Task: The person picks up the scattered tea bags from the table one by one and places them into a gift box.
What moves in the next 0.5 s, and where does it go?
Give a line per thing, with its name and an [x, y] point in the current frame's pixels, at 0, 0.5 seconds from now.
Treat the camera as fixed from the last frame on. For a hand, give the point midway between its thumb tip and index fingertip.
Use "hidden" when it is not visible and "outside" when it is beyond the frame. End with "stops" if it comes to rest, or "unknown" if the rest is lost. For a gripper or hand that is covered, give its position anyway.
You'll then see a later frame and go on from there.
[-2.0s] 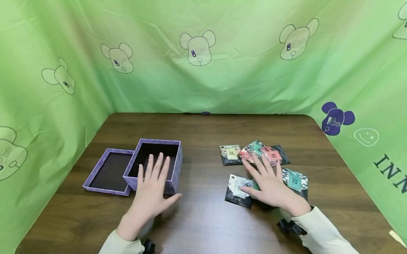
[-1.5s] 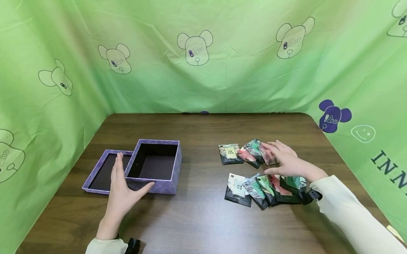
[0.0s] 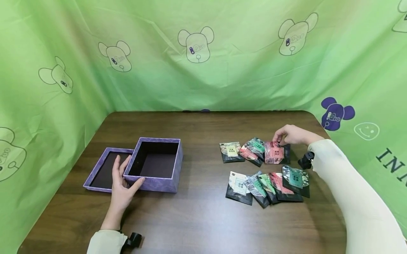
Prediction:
pink and black tea bag: [276, 153] [274, 145]

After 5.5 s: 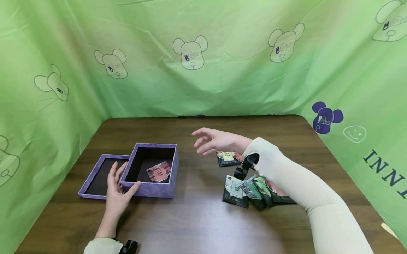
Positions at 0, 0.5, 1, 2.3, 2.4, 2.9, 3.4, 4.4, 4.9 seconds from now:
green and black tea bag: [255, 153] [255, 153] [255, 153] [252, 150] [252, 150] [254, 152] [253, 149] [235, 135] [224, 135]
right hand: [207, 143] [230, 142] [247, 139] [265, 147] [265, 147] [270, 144] [270, 141] [256, 130] [246, 130]

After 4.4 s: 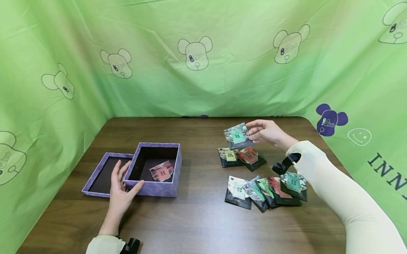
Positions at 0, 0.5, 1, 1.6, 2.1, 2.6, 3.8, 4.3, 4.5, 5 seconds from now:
green and black tea bag: [238, 136] [228, 136] [211, 139] [183, 152] [166, 155] [153, 160] [159, 173] stops
right hand: [259, 131] [250, 131] [233, 135] [205, 147] [188, 150] [172, 153] [170, 161] [177, 157] [186, 156] [207, 156]

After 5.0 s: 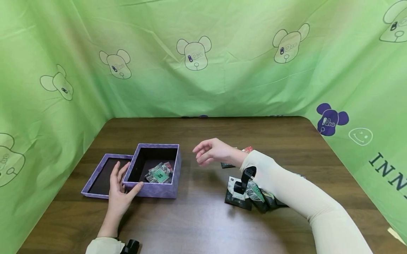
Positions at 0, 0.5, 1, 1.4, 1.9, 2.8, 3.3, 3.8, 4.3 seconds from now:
red and black tea bag: [248, 150] [248, 150] [248, 150] [248, 150] [250, 158] [249, 157] [250, 156] [248, 154] [242, 149]
right hand: [207, 157] [225, 157] [244, 155] [255, 152] [264, 150] [263, 155] [267, 150] [265, 148] [260, 143]

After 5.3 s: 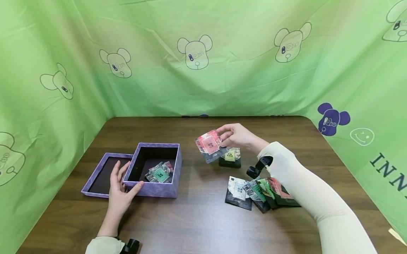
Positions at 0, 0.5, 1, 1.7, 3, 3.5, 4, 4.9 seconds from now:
red and black tea bag: [211, 146] [189, 146] [166, 153] [155, 164] [160, 172] stops
right hand: [230, 139] [207, 136] [185, 143] [171, 154] [182, 151] [206, 142] [228, 142] [248, 148]

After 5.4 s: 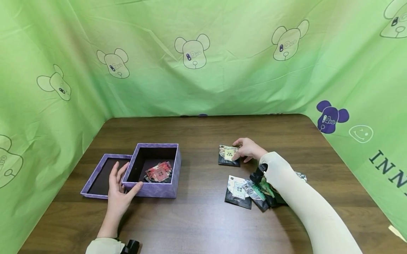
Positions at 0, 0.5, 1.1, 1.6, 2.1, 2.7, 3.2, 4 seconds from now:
yellow and black tea bag: [229, 155] [229, 155] [229, 154] [227, 153] [224, 149] [212, 147] [197, 144] [165, 147]
right hand: [244, 152] [244, 153] [247, 149] [246, 146] [243, 142] [232, 139] [217, 135] [186, 137]

